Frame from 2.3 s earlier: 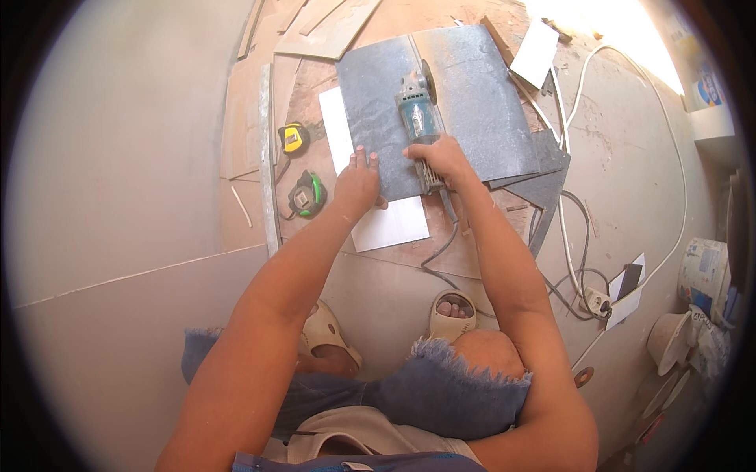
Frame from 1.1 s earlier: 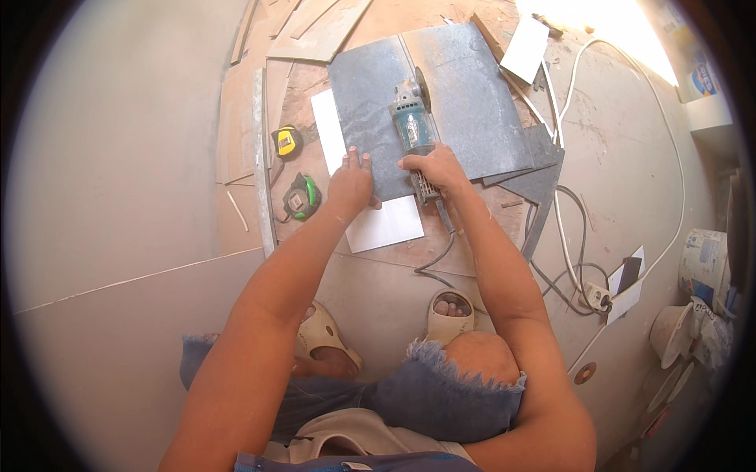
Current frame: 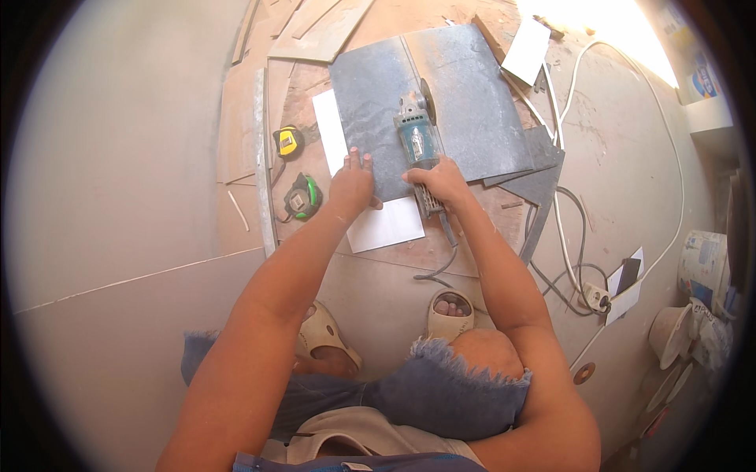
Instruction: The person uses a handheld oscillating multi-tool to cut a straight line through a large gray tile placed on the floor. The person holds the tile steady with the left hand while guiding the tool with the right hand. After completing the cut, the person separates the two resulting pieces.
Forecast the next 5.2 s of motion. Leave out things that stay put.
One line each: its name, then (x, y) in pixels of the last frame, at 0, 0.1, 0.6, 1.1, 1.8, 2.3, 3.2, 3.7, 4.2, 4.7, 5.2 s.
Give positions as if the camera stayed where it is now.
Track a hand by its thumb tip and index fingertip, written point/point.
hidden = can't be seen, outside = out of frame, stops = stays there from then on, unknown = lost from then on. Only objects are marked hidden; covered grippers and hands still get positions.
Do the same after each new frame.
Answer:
teal angle grinder: (418, 140) (417, 143) (417, 151) (421, 161) (424, 173) (425, 180) (429, 195) (430, 200) (430, 206) (432, 211) (431, 213)
right hand: (408, 178)/(420, 169) (409, 180)/(422, 170) (410, 187)/(426, 177) (414, 197)/(430, 185) (413, 211)/(435, 192) (416, 220)/(434, 202) (418, 234)/(440, 212) (419, 238)/(440, 215) (421, 245)/(439, 223) (421, 249)/(445, 223) (422, 252)/(440, 231)

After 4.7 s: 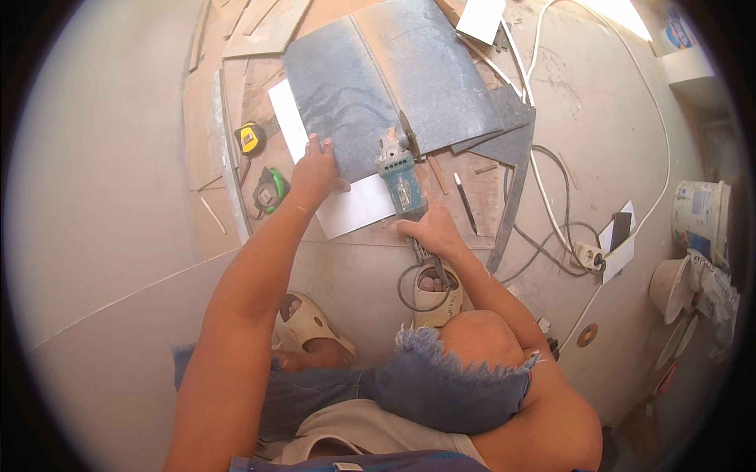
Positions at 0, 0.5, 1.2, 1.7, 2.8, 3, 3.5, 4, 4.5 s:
teal angle grinder: (403, 186) (403, 188) (405, 191) (403, 192) (420, 135) (443, 136) (592, 133) (614, 154) (612, 158)
left hand: (343, 190)/(324, 139) (342, 190)/(323, 139) (342, 190)/(322, 140) (343, 191)/(323, 140) (428, 226)/(416, 192) (440, 229)/(428, 192) (330, 179)/(306, 157) (334, 189)/(307, 164) (334, 189)/(304, 164)
right hand: (396, 226)/(419, 197) (397, 230)/(415, 206) (398, 232)/(415, 206) (397, 231)/(414, 204) (405, 178)/(438, 150) (424, 176)/(451, 152) (571, 156)/(596, 162) (592, 167)/(613, 182) (591, 175)/(612, 188)

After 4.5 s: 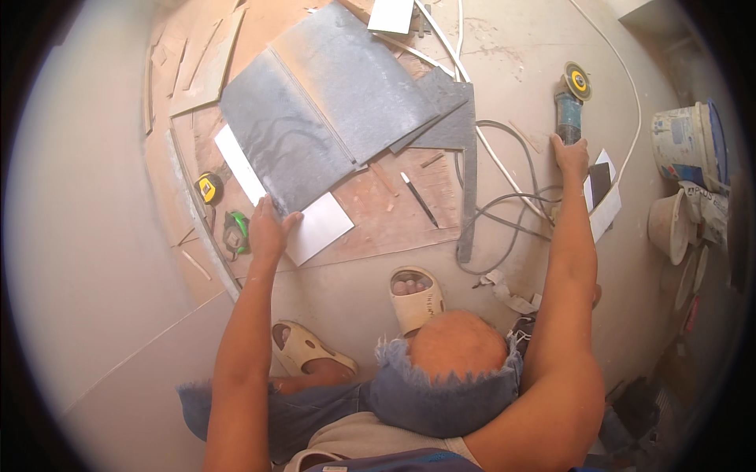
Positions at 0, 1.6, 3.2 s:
large gray rectangular tile piece: (282, 129) (285, 130) (278, 153)
L-shaped dark gray tile offcut: (455, 130) (478, 156) (471, 154)
left hand: (296, 216)/(264, 198) (302, 213)/(271, 190) (277, 205)/(278, 221)
right hand: (554, 135)/(581, 142) (492, 188)/(506, 188) (338, 197)/(350, 198)

